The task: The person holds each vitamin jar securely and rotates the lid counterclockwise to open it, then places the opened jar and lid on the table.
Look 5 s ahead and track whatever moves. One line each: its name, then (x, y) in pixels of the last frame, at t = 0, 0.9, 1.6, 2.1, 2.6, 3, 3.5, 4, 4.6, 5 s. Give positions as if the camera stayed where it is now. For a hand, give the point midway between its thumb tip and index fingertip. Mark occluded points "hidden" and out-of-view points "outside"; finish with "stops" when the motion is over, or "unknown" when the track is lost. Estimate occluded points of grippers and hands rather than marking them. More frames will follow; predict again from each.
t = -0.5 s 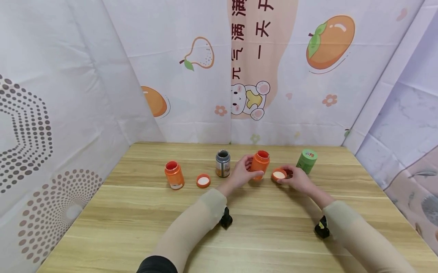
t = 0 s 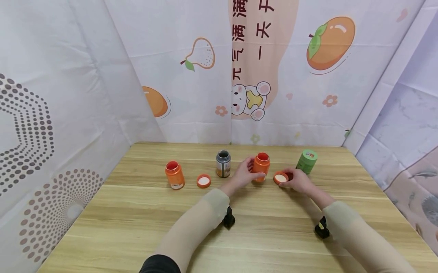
left hand: (262, 166) (264, 168) (263, 167) (263, 162) (272, 151) (283, 152) (302, 164) (302, 166) (306, 159) (309, 159)
right hand: (280, 181) (287, 175) (288, 177) (294, 177) (309, 172) (317, 165) (326, 164) (329, 164) (333, 166) (333, 166)

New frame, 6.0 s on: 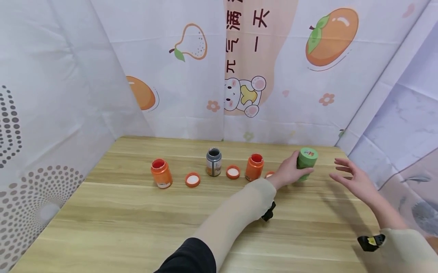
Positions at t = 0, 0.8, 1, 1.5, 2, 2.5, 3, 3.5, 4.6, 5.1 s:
green vitamin jar: (305, 165) (288, 167) (273, 164) (247, 162) (235, 165) (228, 165) (223, 169) (225, 173) (226, 179) (227, 180)
green lid: (309, 154) (294, 152) (280, 148) (257, 150) (246, 153) (238, 155) (235, 164) (240, 170) (241, 176) (242, 177)
left hand: (310, 161) (295, 160) (280, 156) (255, 156) (244, 159) (232, 163) (228, 171) (231, 175) (232, 182) (235, 182)
right hand: (335, 167) (321, 161) (318, 161) (299, 163) (281, 165) (268, 165) (253, 168) (243, 167) (241, 178) (243, 180)

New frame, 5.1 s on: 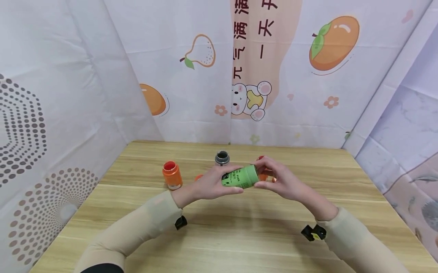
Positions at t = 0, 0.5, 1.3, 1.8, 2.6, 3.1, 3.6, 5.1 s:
left hand: (244, 181) (242, 183) (241, 182) (241, 184) (239, 186) stops

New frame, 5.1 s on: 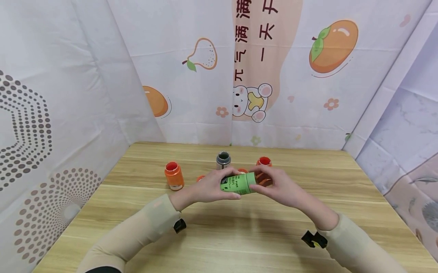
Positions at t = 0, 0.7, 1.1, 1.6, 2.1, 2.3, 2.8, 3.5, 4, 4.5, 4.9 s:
green lid: (251, 182) (251, 182) (250, 181) (251, 181) (251, 182) (252, 182) (253, 182) (252, 180) (254, 180) (259, 178) (261, 178)
right hand: (247, 183) (247, 184) (246, 179) (246, 184) (247, 186) (247, 183) (248, 177) (248, 183) (250, 183) (255, 182) (258, 181)

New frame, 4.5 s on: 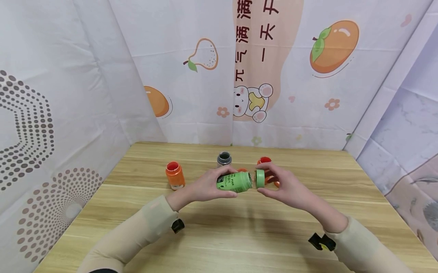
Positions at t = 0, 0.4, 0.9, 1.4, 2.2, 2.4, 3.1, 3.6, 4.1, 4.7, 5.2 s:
green vitamin jar: (234, 182) (231, 181) (226, 179) (222, 180) (222, 182) (221, 182) (222, 184) stops
green lid: (260, 178) (261, 178) (262, 178) (258, 181) (251, 188) (250, 191) (249, 195) (251, 199) stops
left hand: (237, 187) (234, 186) (229, 183) (224, 182) (223, 183) (223, 184) (224, 186) stops
right hand: (255, 182) (259, 181) (259, 182) (255, 185) (249, 191) (249, 194) (247, 199) (249, 203) (252, 204) (252, 206) (251, 201)

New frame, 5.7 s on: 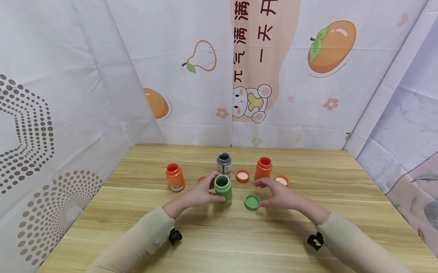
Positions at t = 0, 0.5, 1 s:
right hand: (255, 197) (260, 193) (269, 190)

